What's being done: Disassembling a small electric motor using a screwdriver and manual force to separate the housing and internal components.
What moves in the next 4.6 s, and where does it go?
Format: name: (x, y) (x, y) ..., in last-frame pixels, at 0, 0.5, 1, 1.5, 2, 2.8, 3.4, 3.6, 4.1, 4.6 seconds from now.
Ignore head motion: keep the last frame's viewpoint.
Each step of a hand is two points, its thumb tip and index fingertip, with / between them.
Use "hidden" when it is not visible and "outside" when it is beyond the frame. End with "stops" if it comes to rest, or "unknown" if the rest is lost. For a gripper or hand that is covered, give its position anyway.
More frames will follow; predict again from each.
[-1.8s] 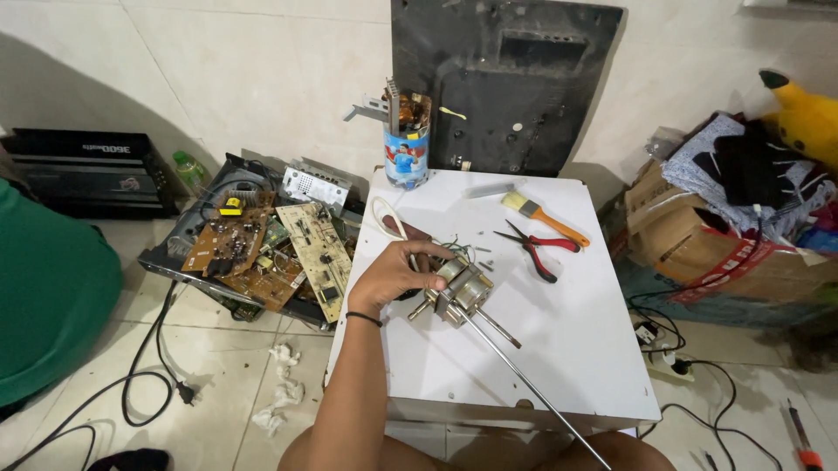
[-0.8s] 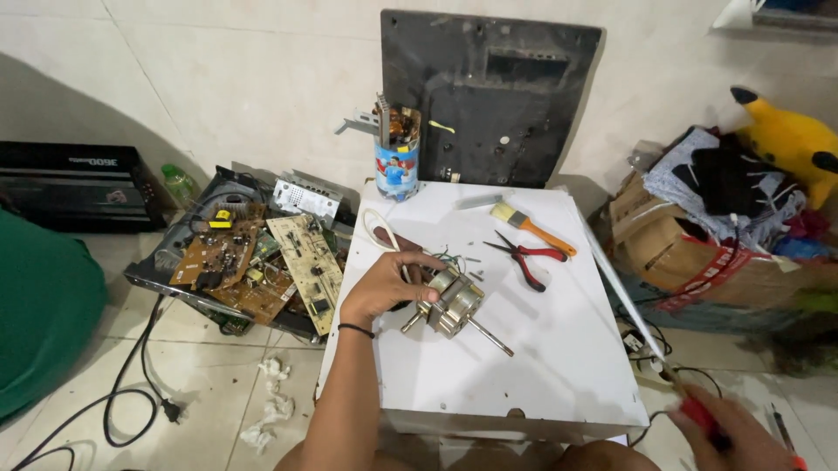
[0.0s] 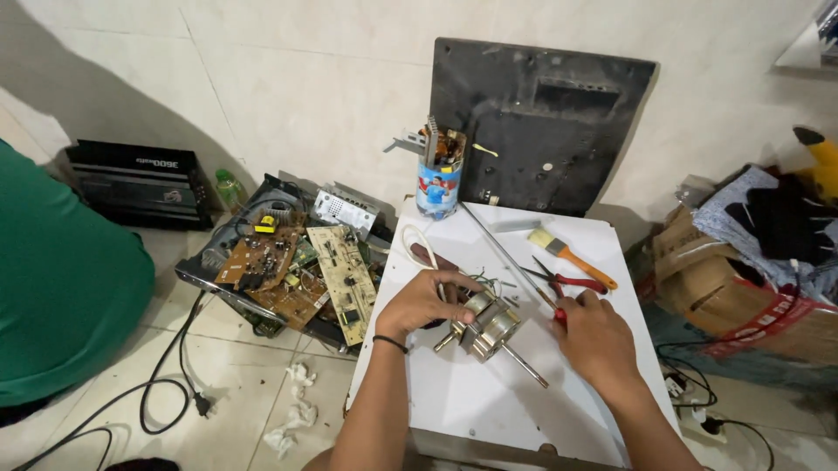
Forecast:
left hand: (474, 322)/(480, 291) (474, 323)/(480, 294) (474, 325)/(481, 294) (479, 323)/(479, 287) (479, 323)/(480, 285) (483, 318)/(481, 281) (487, 308)/(490, 283) (476, 299)/(482, 280) stops
right hand: (556, 321)/(560, 305) (483, 345)/(487, 335) (516, 351)/(521, 339) (530, 307)/(530, 299) (461, 335)/(473, 314) (525, 296)/(522, 290) (522, 277)/(514, 260) (492, 334)/(497, 271) (468, 349)/(495, 296) (473, 350)/(502, 298)

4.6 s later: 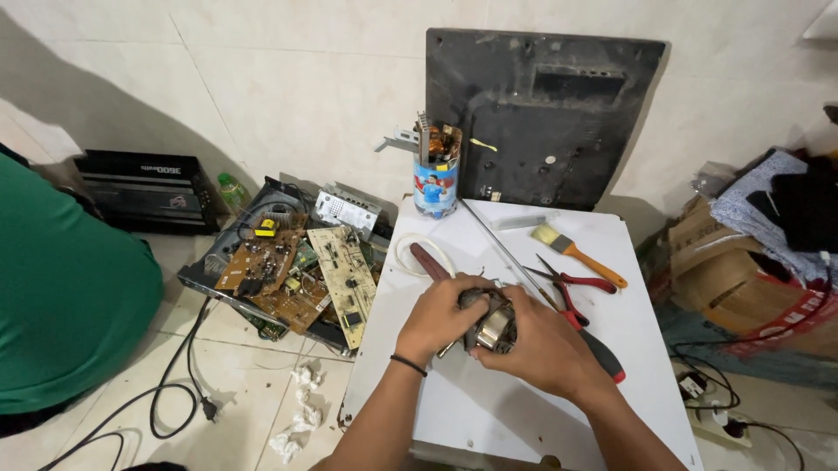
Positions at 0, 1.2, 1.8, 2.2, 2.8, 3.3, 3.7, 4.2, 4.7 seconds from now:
motor body with copper coils and shaft: (495, 326) (518, 304) (522, 303) (519, 301) (527, 298) (547, 279) (537, 272) (525, 215) (473, 231)
brass-colored motor end cap: (471, 306) (484, 291) (471, 283) (475, 285) (437, 266) (439, 266) (437, 268) (476, 299) (391, 252)
left hand: (482, 303)/(489, 290) (502, 315)/(495, 264) (495, 301)/(483, 252) (500, 315)/(486, 253) (458, 277)/(445, 235) (414, 244)/(435, 226) (442, 281)/(444, 231) (476, 305)/(485, 261) (391, 234)/(362, 227)
right hand: (475, 356)/(506, 300) (498, 340)/(512, 271) (501, 334)/(519, 279) (497, 332)/(513, 273) (504, 328)/(521, 264) (507, 304)/(541, 255) (509, 290)/(539, 249) (518, 217)/(542, 196) (458, 237)/(484, 223)

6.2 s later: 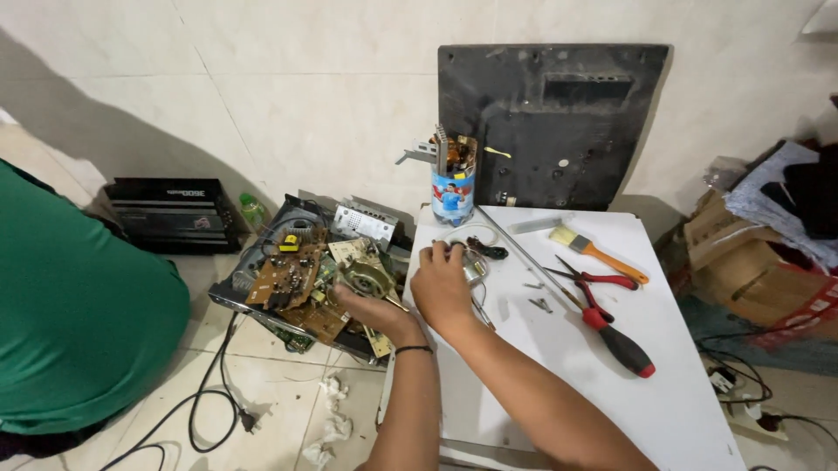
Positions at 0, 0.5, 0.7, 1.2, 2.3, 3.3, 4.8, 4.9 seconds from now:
brass-colored motor end cap: (367, 277) (374, 274) (376, 272) (398, 265) (526, 287) (515, 285) (521, 284) (516, 279)
folded brown sandpaper: hidden hidden (445, 245) (495, 259) (570, 271) stops
left hand: (330, 279)/(326, 273) (338, 279)/(352, 253) (335, 272)/(349, 258) (351, 264)/(376, 245) (501, 248)/(524, 240) (499, 248)/(525, 250) (502, 250)/(535, 250) (496, 252)/(528, 249)
right hand: (423, 276)/(427, 274) (429, 267)/(428, 271) (422, 245)/(424, 250) (513, 215)/(493, 221) (582, 253)/(559, 265) (569, 263)/(559, 258) stops

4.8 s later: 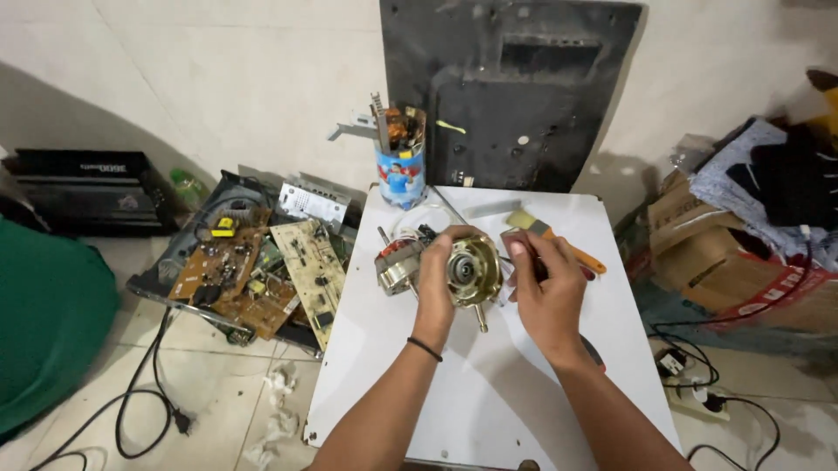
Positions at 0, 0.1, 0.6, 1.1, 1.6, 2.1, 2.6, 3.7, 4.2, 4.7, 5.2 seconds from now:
brass-colored motor end cap: (469, 270) (463, 264) (488, 277) (497, 279) (499, 281) (499, 284) (501, 286) (494, 283) (476, 282) (469, 277) (463, 260)
folded brown sandpaper: (519, 254) (520, 254) (514, 261) (523, 255) (527, 249) (529, 249) (529, 247) (517, 267) (543, 269) (531, 271) (526, 269)
left hand: (447, 233)/(485, 231) (439, 235)/(477, 230) (469, 253)/(493, 243) (490, 264)/(505, 253) (493, 265)/(507, 254) (496, 268)/(510, 260) (497, 270)/(513, 264) (487, 263)/(509, 258) (453, 248)/(497, 251) (440, 242)/(485, 241) (436, 233)/(468, 224)
right hand: (517, 246)/(513, 235) (514, 246)/(513, 242) (510, 246)/(514, 259) (523, 241)/(524, 252) (525, 238)/(526, 251) (527, 236)/(527, 250) (528, 236)/(529, 251) (524, 243)/(527, 257) (555, 231)/(549, 253) (540, 234)/(529, 255) (535, 236)/(518, 248)

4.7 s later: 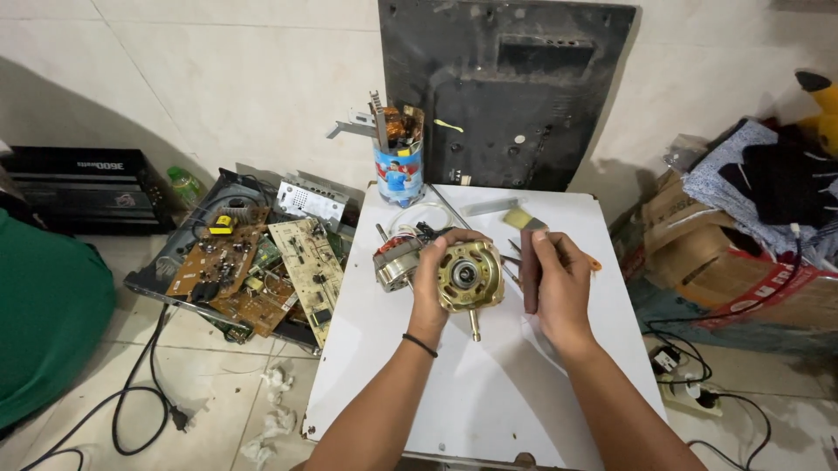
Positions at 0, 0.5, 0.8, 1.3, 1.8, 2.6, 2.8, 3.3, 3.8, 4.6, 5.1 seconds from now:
brass-colored motor end cap: (467, 275) (462, 258) (464, 262) (471, 262) (466, 262) (463, 259) (462, 258) (468, 258) (461, 252) (500, 271) (502, 272)
folded brown sandpaper: (529, 270) (524, 267) (517, 256) (524, 258) (545, 249) (554, 251) (547, 251) (529, 257) (522, 243) (517, 266) (522, 261)
left hand: (439, 239)/(484, 239) (435, 231)/(467, 222) (434, 228)/(453, 230) (456, 213)/(462, 226) (435, 226)/(468, 224) (432, 213)/(444, 221) (433, 210)/(450, 216) (442, 222)/(472, 218) (432, 223)/(465, 213) (492, 261)/(514, 248) (493, 265)/(518, 253)
right hand: (537, 232)/(526, 253) (532, 234)/(516, 247) (500, 249)/(499, 260) (496, 259)/(502, 265) (516, 244)/(519, 268) (516, 243)/(516, 250) (508, 249)/(513, 246) (498, 257)/(497, 257) (521, 242)/(505, 242) (525, 244)/(515, 260) (526, 239)/(522, 255)

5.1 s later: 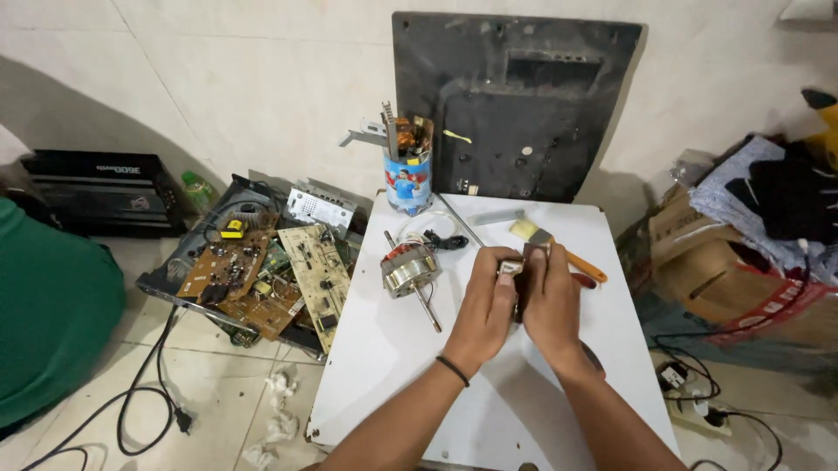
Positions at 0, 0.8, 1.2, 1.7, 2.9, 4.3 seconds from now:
brass-colored motor end cap: (511, 279) (513, 280) (506, 283) (501, 288) (475, 278) (508, 299)
folded brown sandpaper: (530, 268) (537, 258) (526, 276) (520, 283) (552, 263) (542, 254)
left hand: (502, 272)/(527, 260) (497, 271)/(526, 265) (493, 271)/(521, 264) (487, 275)/(516, 264) (452, 241)/(467, 240) (481, 264)/(518, 273)
right hand: (534, 247)/(530, 263) (539, 241)/(534, 252) (533, 245)/(530, 261) (529, 250)/(522, 264) (573, 237)/(551, 251) (535, 240)/(540, 248)

